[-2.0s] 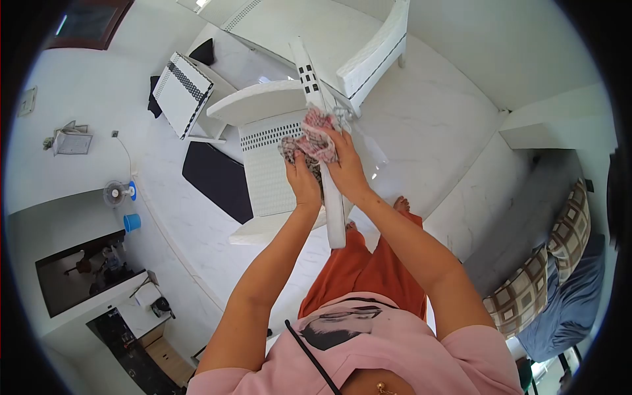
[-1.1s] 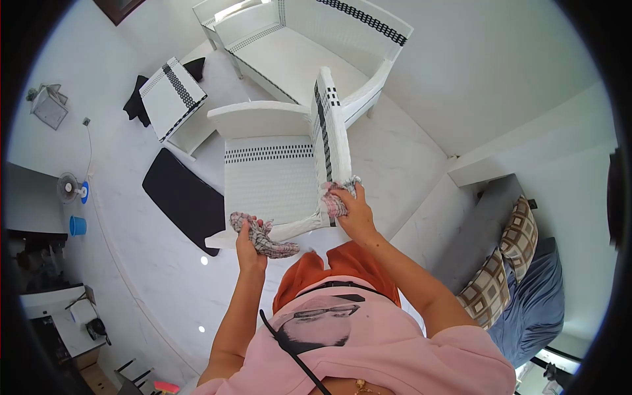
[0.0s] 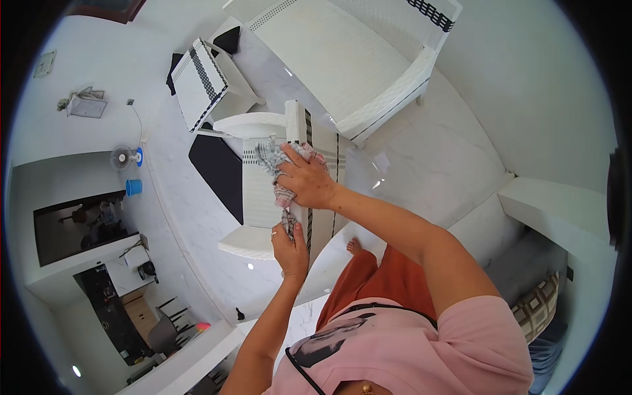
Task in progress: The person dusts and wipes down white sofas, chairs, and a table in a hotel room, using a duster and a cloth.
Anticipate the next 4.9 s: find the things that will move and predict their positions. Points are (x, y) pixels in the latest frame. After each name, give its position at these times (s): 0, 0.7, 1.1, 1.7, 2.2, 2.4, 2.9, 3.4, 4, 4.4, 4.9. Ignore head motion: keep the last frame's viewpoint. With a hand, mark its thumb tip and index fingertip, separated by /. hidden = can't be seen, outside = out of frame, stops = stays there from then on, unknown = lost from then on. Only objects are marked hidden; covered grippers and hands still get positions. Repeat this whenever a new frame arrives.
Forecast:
pink checked cloth: (294, 168) (294, 166) (438, 65) outside outside outside outside outside outside (418, 59) (389, 45)
grey checked cloth: (288, 223) (282, 228) (249, 133) (380, 5) outside outside outside outside outside (415, 64) (390, 50)
left hand: (296, 222)/(290, 224) (288, 229)/(283, 225) (246, 127)/(244, 115) (373, 3)/outside outside outside outside outside outside outside outside
right hand: (288, 187)/(286, 182) (303, 164)/(290, 150) (439, 42)/(422, 43) outside outside outside outside outside outside (412, 58)/(412, 68) (385, 41)/(386, 51)

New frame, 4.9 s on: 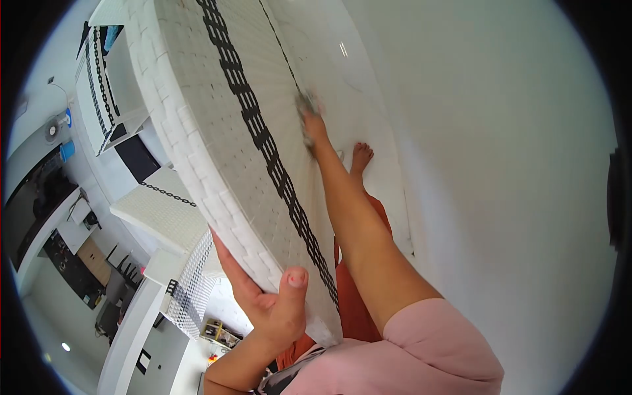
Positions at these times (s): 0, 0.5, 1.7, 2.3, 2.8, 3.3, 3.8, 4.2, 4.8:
pink checked cloth: (309, 107) (300, 86) (232, 297) (242, 270) (252, 259) (281, 266) (301, 243) (255, 249) (286, 206)
grey checked cloth: (305, 120) (300, 100) (240, 296) (256, 275) (245, 260) (263, 265) (285, 248) (244, 260) (272, 207)
left hand: (292, 266)/(216, 220) (282, 281)/(205, 235) (218, 293)/(218, 281) (204, 263)/(205, 256) (197, 272)/(198, 262) (211, 267)/(207, 257) (279, 270)/(288, 264) (278, 271)/(289, 269) (277, 263)/(283, 260)
right hand: (300, 107)/(303, 112) (299, 99)/(305, 87) (267, 303)/(230, 299) (238, 276)/(227, 272) (247, 262)/(242, 257) (262, 266)/(266, 269) (297, 247)/(292, 235) (260, 244)/(253, 234) (278, 204)/(281, 199)

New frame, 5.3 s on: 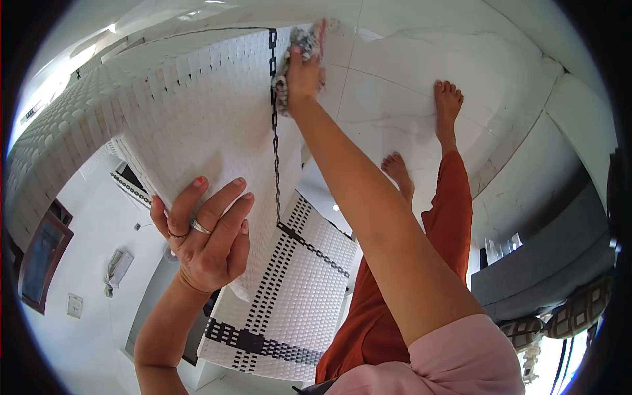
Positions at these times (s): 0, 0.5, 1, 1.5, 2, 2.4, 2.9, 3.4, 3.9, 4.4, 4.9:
pink checked cloth: (309, 51) (287, 28) (266, 16) (206, 44) hidden hidden hidden hidden hidden (21, 165) (29, 168)
grey checked cloth: (289, 74) (251, 34) (246, 20) (171, 41) hidden hidden hidden hidden hidden (22, 162) (31, 164)
white wicker sofa: (148, 99) (148, 99) (148, 99) (148, 99) (148, 99) (148, 99) (118, 167) (114, 171) (122, 166) (119, 168) (127, 174)
left hand: (234, 222)/(246, 203) (234, 222)/(245, 203) (232, 224)/(241, 207) (224, 235)/(227, 216) (203, 254)/(202, 239) (217, 276)/(215, 261) (105, 255)/(125, 217) (96, 240)/(92, 202) (137, 250)/(141, 215) (116, 322)/(115, 291) (103, 302)/(112, 279)
right hand: (291, 58)/(296, 65) (235, 17)/(258, 15) (235, 18)/(252, 30) (145, 49)/(172, 43) unknown

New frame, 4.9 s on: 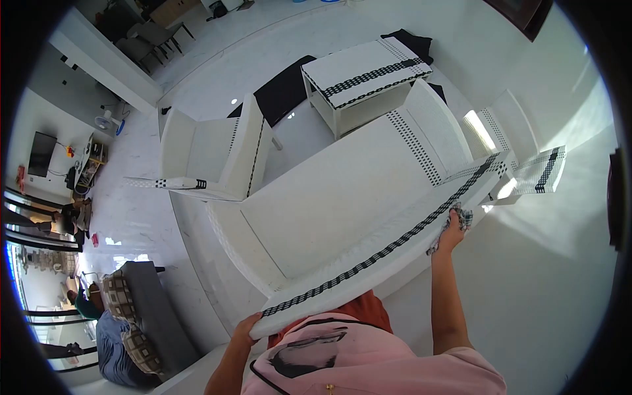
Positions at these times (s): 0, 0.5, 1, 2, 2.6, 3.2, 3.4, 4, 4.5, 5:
pink checked cloth: (458, 219) (454, 220) (410, 249) (357, 240) (484, 175) (510, 158) (505, 163) (494, 204) (527, 197) (524, 161)
grey checked cloth: (446, 231) (445, 221) (398, 255) (351, 241) (480, 174) (508, 155) (504, 163) (494, 217) (520, 193) (509, 151)
white wicker sofa: (341, 212) (339, 193) (353, 177) stops
left hand: (260, 313)/(264, 312) (239, 301)/(238, 300) (428, 255)/(439, 234) (322, 275)/(346, 255) (378, 251)/(365, 225) (483, 187)/(486, 174) (498, 177)/(503, 166) (490, 209)/(484, 207) (519, 188)/(515, 182) (508, 162)/(506, 155)
right hand: (453, 210)/(455, 208) (447, 215)/(457, 217) (406, 253)/(402, 247) (366, 233)/(367, 236) (478, 178)/(481, 174) (504, 155)/(506, 150) (503, 163)/(506, 157) (505, 211)/(496, 202) (536, 207)/(532, 200) (537, 175)/(535, 168)

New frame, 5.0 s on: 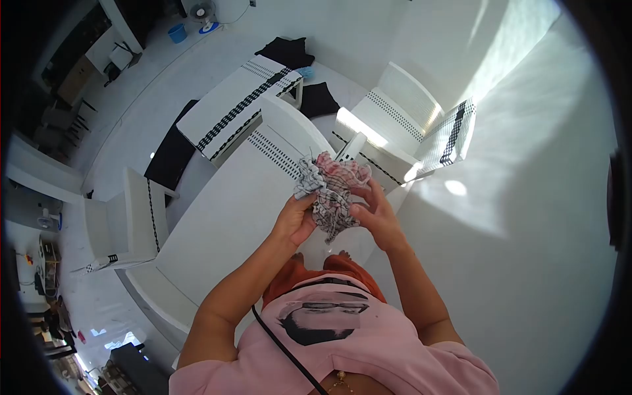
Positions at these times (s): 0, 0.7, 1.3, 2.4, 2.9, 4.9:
pink checked cloth: (341, 183) (364, 206) (343, 162) (345, 172) (346, 167) (309, 208)
grey checked cloth: (312, 183) (353, 202) (325, 226) (321, 194) (340, 226) (296, 239)
left hand: (317, 193)/(321, 180) (351, 214)/(357, 194) (318, 237)/(319, 220) (313, 217)/(333, 198) (332, 230)/(339, 216) (292, 235)/(290, 236)
right hand: (358, 197)/(358, 186) (375, 207)/(367, 190) (339, 177)/(337, 163) (340, 178)/(353, 167) (344, 166)/(347, 161) (309, 203)/(310, 206)

